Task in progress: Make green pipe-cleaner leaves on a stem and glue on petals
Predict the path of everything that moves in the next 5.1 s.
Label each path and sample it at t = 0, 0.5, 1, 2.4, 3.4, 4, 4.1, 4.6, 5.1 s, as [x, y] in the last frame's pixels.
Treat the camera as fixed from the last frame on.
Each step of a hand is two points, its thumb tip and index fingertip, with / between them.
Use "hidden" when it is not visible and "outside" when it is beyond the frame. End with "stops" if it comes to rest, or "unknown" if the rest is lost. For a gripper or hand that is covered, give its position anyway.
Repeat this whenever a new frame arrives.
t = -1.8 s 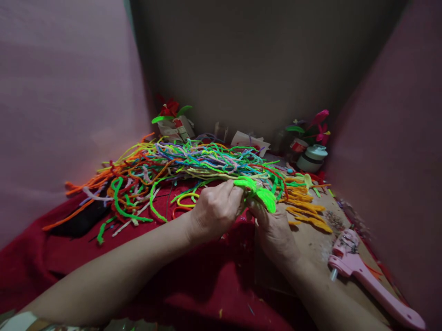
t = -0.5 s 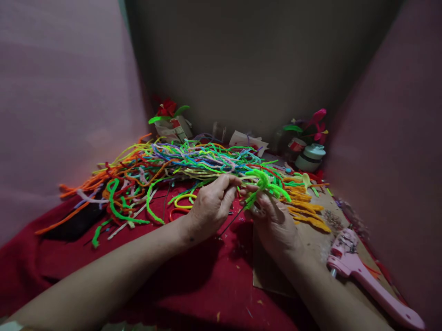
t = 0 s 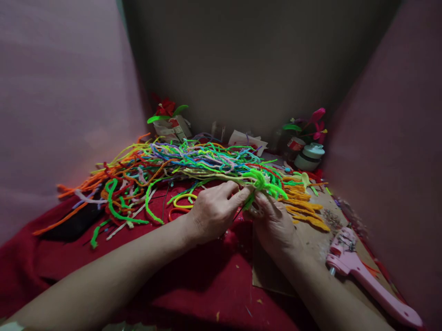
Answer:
green pipe-cleaner flower on wire stem: [260, 186] [259, 186] [264, 190] [261, 192] [252, 197] [264, 188] [261, 189] [259, 187] [257, 187]
left hand: [241, 202]/[253, 191] [249, 207]/[252, 198] [253, 200]/[249, 209] [252, 210]/[247, 211] [237, 215]/[239, 223] [249, 211]/[251, 205] [246, 211]/[247, 212] [251, 198]/[246, 209] [247, 200]/[244, 215]
right hand: [256, 193]/[252, 189] [253, 195]/[247, 186] [251, 198]/[248, 187] [256, 198]/[246, 198] [246, 214]/[240, 211] [256, 196]/[251, 199] [253, 196]/[250, 199] [249, 198]/[244, 200] [252, 200]/[246, 189]

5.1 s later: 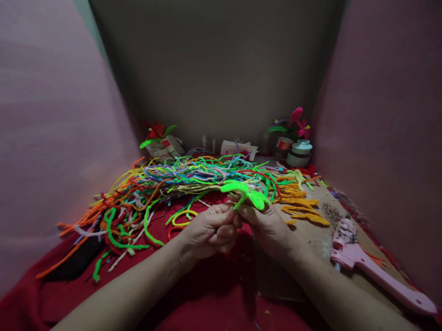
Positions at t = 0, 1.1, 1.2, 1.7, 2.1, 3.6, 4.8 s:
left hand: [236, 209]/[236, 224] [240, 213]/[242, 218] [242, 215]/[243, 207] [236, 214]/[237, 220] [239, 206]/[236, 218] [238, 214]/[241, 220] [245, 210]/[245, 219]
right hand: [240, 209]/[233, 199] [243, 203]/[243, 194] [244, 202]/[243, 192] [241, 204]/[241, 201] [241, 203]/[233, 196] [241, 204]/[232, 197] [248, 201]/[241, 205]

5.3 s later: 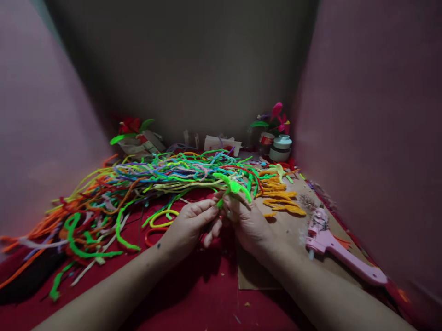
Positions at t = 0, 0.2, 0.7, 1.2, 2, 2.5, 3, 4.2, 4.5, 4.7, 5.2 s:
green pipe-cleaner flower on wire stem: [231, 188] [230, 187] [230, 191] [231, 195] [225, 192] [225, 194] [220, 188] stops
left hand: [219, 207]/[219, 223] [219, 208]/[221, 218] [220, 218]/[218, 212] [214, 216]/[221, 216] [213, 216]/[215, 216] [214, 215]/[218, 221] [214, 202]/[212, 215] [218, 208]/[222, 221] [218, 212]/[223, 222] [219, 213]/[222, 223] [221, 215]/[219, 222]

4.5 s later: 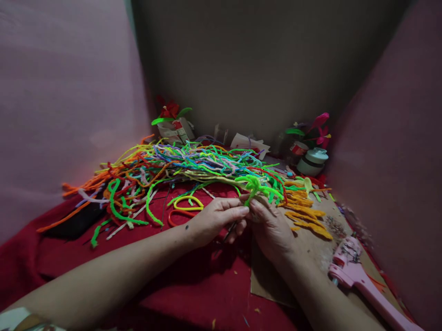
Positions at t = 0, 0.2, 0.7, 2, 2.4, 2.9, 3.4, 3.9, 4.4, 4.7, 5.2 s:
left hand: [248, 211]/[249, 221] [249, 211]/[248, 222] [251, 215]/[246, 221] [246, 206]/[242, 212] [247, 209]/[250, 211] [242, 207]/[241, 215] [245, 203]/[241, 215] [245, 209]/[242, 219] [245, 205]/[245, 212] [241, 207]/[240, 214] [245, 207]/[247, 216]

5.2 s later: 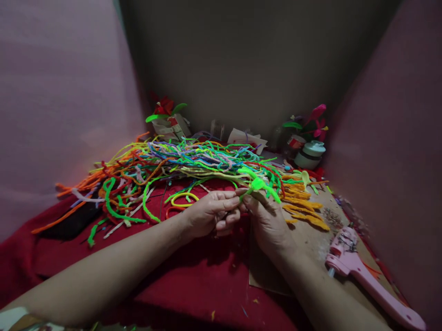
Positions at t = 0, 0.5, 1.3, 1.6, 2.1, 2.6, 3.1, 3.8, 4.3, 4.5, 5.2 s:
roll of floral tape: [261, 200] [260, 201] [263, 196] [259, 196] [263, 197] [262, 199] [260, 199] [257, 199] [252, 204] [251, 206] [254, 199]
left hand: [241, 201]/[243, 210] [237, 210]/[235, 215] [243, 199]/[235, 211] [239, 204]/[236, 216] [245, 210]/[244, 217] [243, 212]/[231, 216] [239, 205]/[236, 216] [238, 197]/[237, 208] [237, 189]/[240, 205] [242, 199]/[240, 203] [242, 200]/[238, 209]
right hand: [246, 197]/[244, 201] [246, 198]/[238, 192] [245, 196]/[239, 189] [246, 200]/[237, 190] [247, 198]/[248, 194] [244, 200]/[245, 197] [243, 201]/[244, 199] [243, 198]/[237, 194] unknown

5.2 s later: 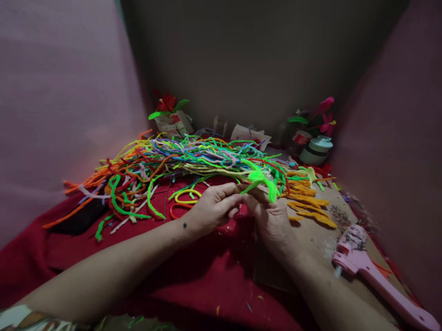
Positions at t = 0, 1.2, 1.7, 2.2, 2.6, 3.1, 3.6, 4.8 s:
green pipe-cleaner flower on wire stem: [260, 180] [260, 180] [260, 181] [261, 181] [260, 182] [262, 184] [257, 192] [257, 178]
roll of floral tape: [259, 196] [252, 206] [252, 207] [253, 208] [252, 208] hidden hidden [266, 196]
left hand: [246, 197]/[243, 206] [229, 180]/[230, 174] [217, 205]/[223, 206] [221, 215]/[219, 217] [221, 216]/[219, 219] [240, 191]/[241, 186] [250, 208]/[255, 196] [247, 196]/[242, 204]
right hand: [244, 196]/[238, 189] [252, 191]/[252, 191] [251, 191]/[253, 195] [251, 193]/[256, 199] [249, 193]/[253, 197] [246, 197]/[244, 193] [244, 205]/[251, 189] [247, 192]/[240, 188]

